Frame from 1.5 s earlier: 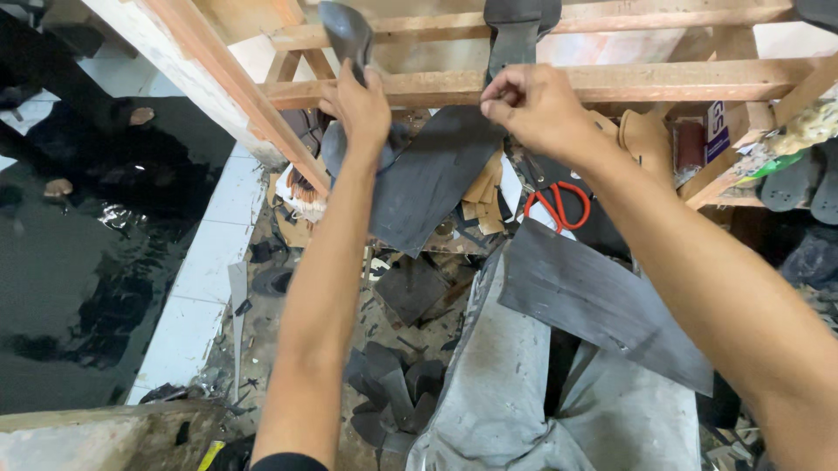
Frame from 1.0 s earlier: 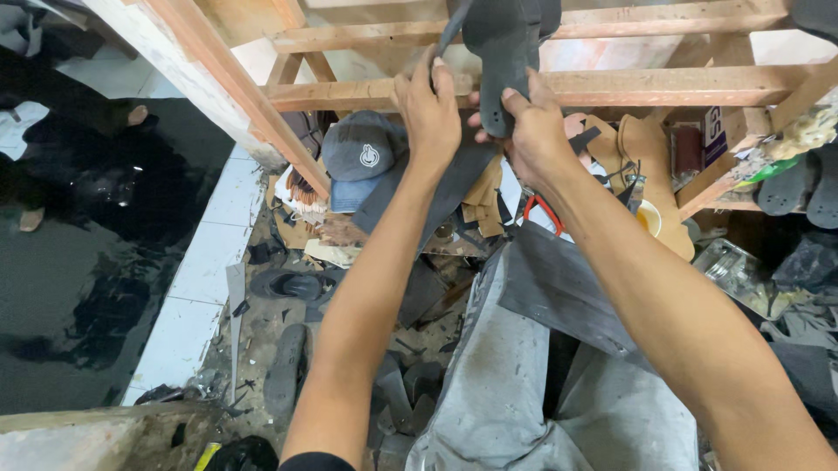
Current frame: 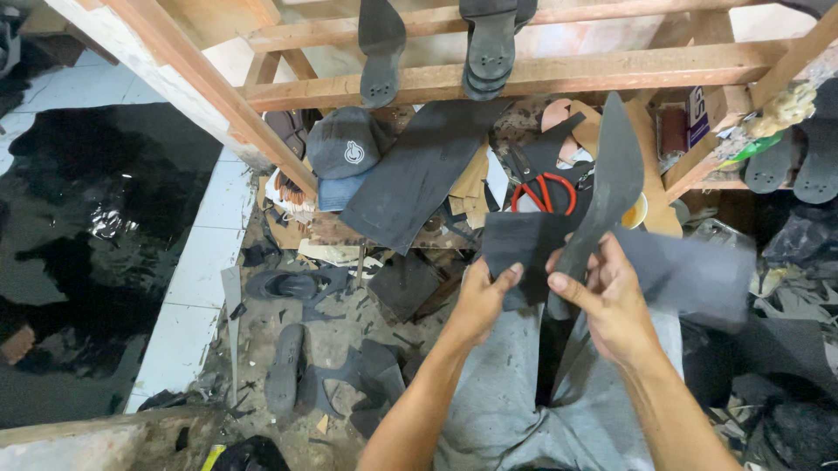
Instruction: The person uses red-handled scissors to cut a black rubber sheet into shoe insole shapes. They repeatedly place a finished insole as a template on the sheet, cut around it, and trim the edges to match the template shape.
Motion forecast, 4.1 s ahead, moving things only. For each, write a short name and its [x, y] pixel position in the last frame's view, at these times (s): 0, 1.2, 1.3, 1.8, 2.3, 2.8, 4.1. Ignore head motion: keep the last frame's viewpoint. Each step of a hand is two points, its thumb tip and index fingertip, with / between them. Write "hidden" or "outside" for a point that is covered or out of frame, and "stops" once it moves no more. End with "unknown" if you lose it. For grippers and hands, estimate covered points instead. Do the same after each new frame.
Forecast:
dark pointed shoe insole: [605, 196] [526, 258] [525, 259] [521, 257] [523, 269] [448, 269] [458, 247]
rectangular black rubber sheet: [622, 266] [563, 212] [563, 212] [563, 210] [598, 218] [503, 202] [482, 174]
red-handled scissors: [537, 183] hidden hidden hidden hidden hidden [528, 298]
jagged black rubber offcut: [550, 154] [550, 154] [550, 154] [550, 154] [550, 154] [600, 212] [581, 229]
left hand: [522, 269]/[519, 260] [476, 223]/[505, 223] [476, 223]/[505, 222] [475, 221]/[502, 225] [515, 253]/[518, 241] [442, 245]/[435, 231] [434, 202]/[427, 196]
right hand: [555, 279]/[566, 232] [534, 310]/[534, 281] [532, 309]/[532, 280] [531, 308]/[529, 280] [544, 264]/[544, 262] [522, 231]/[518, 217] [526, 301]/[531, 329]

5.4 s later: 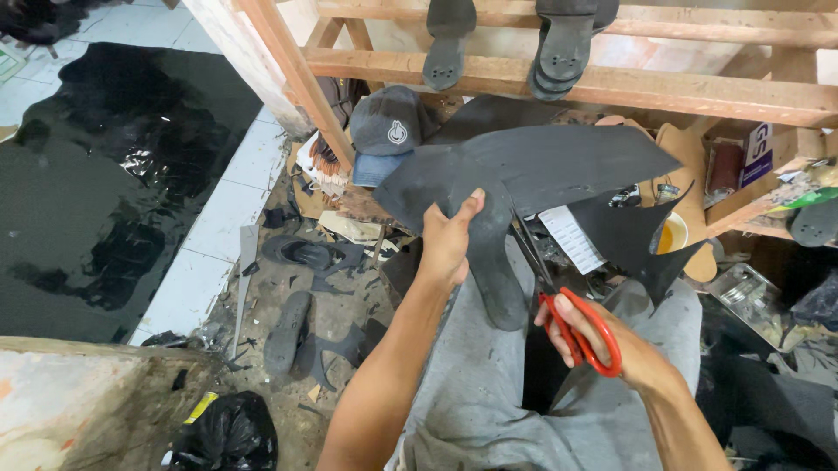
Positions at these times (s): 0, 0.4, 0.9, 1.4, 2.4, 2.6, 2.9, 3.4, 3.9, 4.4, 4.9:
dark pointed shoe insole: [487, 242] [493, 236] [490, 243] [470, 224] [492, 242] [505, 250] [497, 248] [502, 254] [509, 240] [477, 216] [485, 202]
rectangular black rubber sheet: [537, 167] [546, 179] [542, 187] [526, 177] [563, 209] [562, 195] [563, 201] hidden hidden hidden hidden
red-handled scissors: [560, 301] [546, 284] [540, 277] [552, 306] [557, 272] [556, 263] [561, 264] [576, 262] [608, 301] [579, 318] [568, 304]
left hand: [478, 194]/[472, 189] [492, 204]/[487, 193] [489, 205]/[485, 194] [476, 193]/[469, 180] [504, 213]/[503, 205] [511, 218]/[511, 210] [508, 217]/[507, 210] [517, 232]/[518, 221] [507, 240]/[494, 225] [498, 241]/[494, 224] [507, 237]/[507, 218]
right hand: [562, 296]/[545, 330] [551, 283]/[519, 304] [541, 274]/[526, 302] [572, 287]/[524, 332] [571, 260]/[531, 290] [554, 261]/[529, 282] [566, 260]/[548, 295] [584, 258]/[554, 289] [616, 293]/[606, 334] [583, 321]/[587, 354] [577, 308]/[558, 334]

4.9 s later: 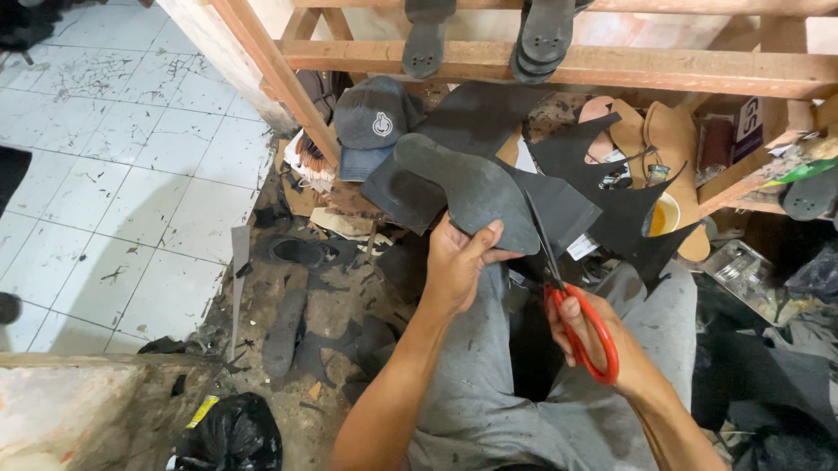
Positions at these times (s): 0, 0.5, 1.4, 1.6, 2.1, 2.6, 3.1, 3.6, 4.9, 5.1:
dark pointed shoe insole: [471, 191] [491, 194] [493, 189] [490, 182] [500, 189] [493, 179] [530, 215] [536, 243] [493, 246] [489, 269]
red-handled scissors: [560, 290] [561, 279] [564, 280] [563, 293] [557, 286] [562, 276] [589, 246] [613, 245] [548, 323] [571, 311]
left hand: [495, 226]/[495, 206] [508, 229]/[504, 203] [497, 209]/[497, 189] [496, 208]/[494, 185] [503, 223]/[507, 198] [496, 215]/[499, 190] [501, 228]/[511, 229] [485, 235]/[479, 254] [490, 259]/[467, 228] [468, 247]/[467, 226]
right hand: [569, 294]/[552, 322] [571, 287]/[548, 311] [583, 283]/[559, 320] [589, 291]/[540, 325] [572, 290]/[539, 313] [578, 282]/[546, 310] [537, 267]/[544, 255] [564, 277]/[565, 249] [540, 333]/[543, 351] [560, 319]/[565, 337]

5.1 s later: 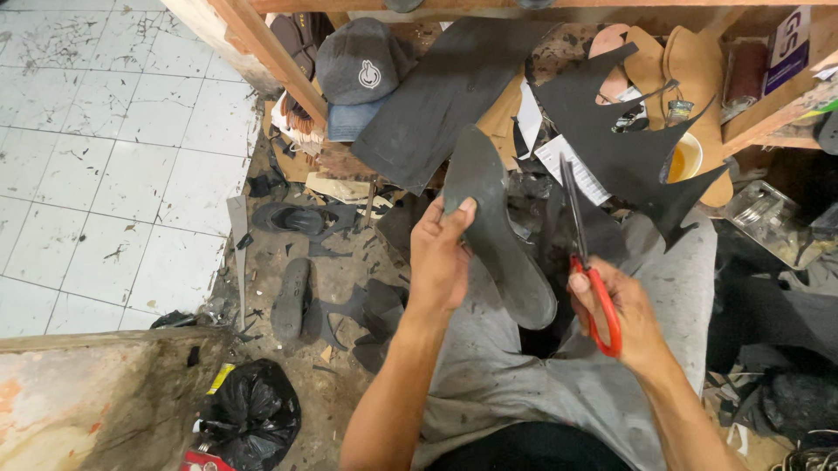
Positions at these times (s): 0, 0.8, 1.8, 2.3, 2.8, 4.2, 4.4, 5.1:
dark pointed shoe insole: [494, 229] [526, 239] [491, 178] [486, 178] [480, 176] [480, 185] [486, 184] [365, 260]
red-handled scissors: [583, 268] [566, 324] [615, 267] [615, 273] [623, 264] [572, 253] [570, 246] [623, 189]
left hand: [470, 207]/[467, 183] [481, 212]/[486, 201] [474, 212]/[479, 222] [476, 213]/[476, 224] [473, 208]/[466, 220] [466, 196]/[457, 172] [473, 203]/[465, 177] [344, 247]/[332, 233]
right hand: [571, 278]/[576, 296] [554, 294]/[554, 264] [600, 293]/[619, 279] [600, 299]/[628, 286] [603, 293]/[635, 290] [564, 268]/[569, 282] [564, 255]/[559, 267] [584, 217]/[601, 222]

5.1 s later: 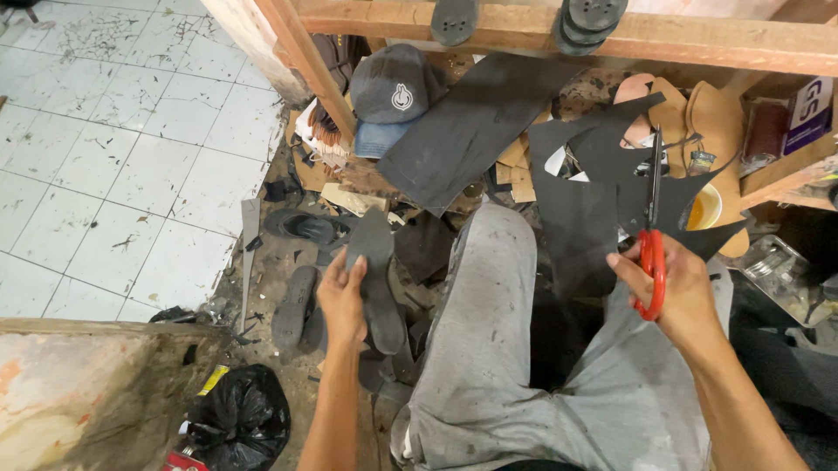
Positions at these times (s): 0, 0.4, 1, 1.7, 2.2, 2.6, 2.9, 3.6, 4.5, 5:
dark pointed shoe insole: [376, 277] [393, 336] stops
dark pointed shoe insole: [453, 20] [453, 20] [453, 20] [453, 20] [453, 20] outside [521, 32] [568, 212] [560, 209] [560, 205]
rectangular black rubber sheet: [577, 235] [577, 235] [564, 211] [486, 207] [424, 187] [445, 204] [443, 197] [484, 182] [481, 197] [480, 194]
red-handled scissors: [652, 235] [635, 195] [613, 142] [593, 160] stops
jagged black rubber offcut: [628, 177] [628, 177] [628, 177] [636, 195] [720, 207] stops
left hand: [363, 263]/[351, 248] [370, 290]/[344, 273] [557, 242]/[545, 224] [442, 231]/[462, 206] [473, 199]/[481, 187] [479, 216]/[502, 209] [469, 207]/[489, 197] [519, 212]/[542, 200] [494, 210]/[526, 221] [495, 212]/[518, 255]
right hand: [611, 259]/[627, 266] [617, 208]/[627, 223] [594, 137]/[598, 147] [609, 139]/[558, 181] [487, 96]/[490, 82] outside [550, 109]/[536, 58] [554, 282]/[594, 245] [544, 273]/[587, 236] [544, 276]/[587, 234]

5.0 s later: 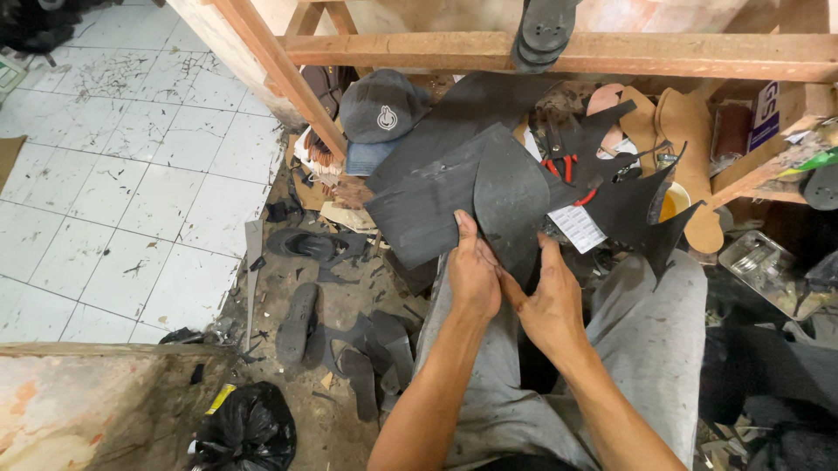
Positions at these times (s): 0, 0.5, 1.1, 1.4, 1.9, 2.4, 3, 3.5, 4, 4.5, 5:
dark pointed shoe insole: [511, 207] [510, 207] [511, 206] [508, 204] [504, 208] [497, 215] [522, 245] [497, 252] [445, 259] [452, 241] [500, 250]
rectangular black rubber sheet: [439, 200] [440, 201] [439, 201] [438, 199] [433, 204] [435, 208] [465, 230] [453, 240] [387, 238] [396, 214] [427, 221]
red-handled scissors: [559, 161] [559, 161] [559, 161] [559, 161] [559, 161] [559, 161] [559, 161] [554, 163] [549, 165] [595, 213] [549, 354]
left hand: [455, 217]/[480, 256] [455, 214]/[484, 248] [454, 217]/[485, 240] [454, 214]/[475, 254] [454, 218]/[480, 225] [490, 223]/[499, 228] [505, 251]/[503, 235] [489, 264]/[485, 247] [423, 246]/[434, 236] [436, 226]/[445, 220] [468, 213]/[476, 206]
right hand: [501, 274]/[539, 233] [499, 274]/[538, 234] [500, 273]/[539, 233] [498, 274]/[536, 232] [496, 276]/[531, 235] [502, 280]/[525, 236] [595, 219]/[589, 208] [543, 172]/[536, 185] [553, 189]/[565, 181] [562, 229]/[572, 221] [544, 327]/[539, 311]

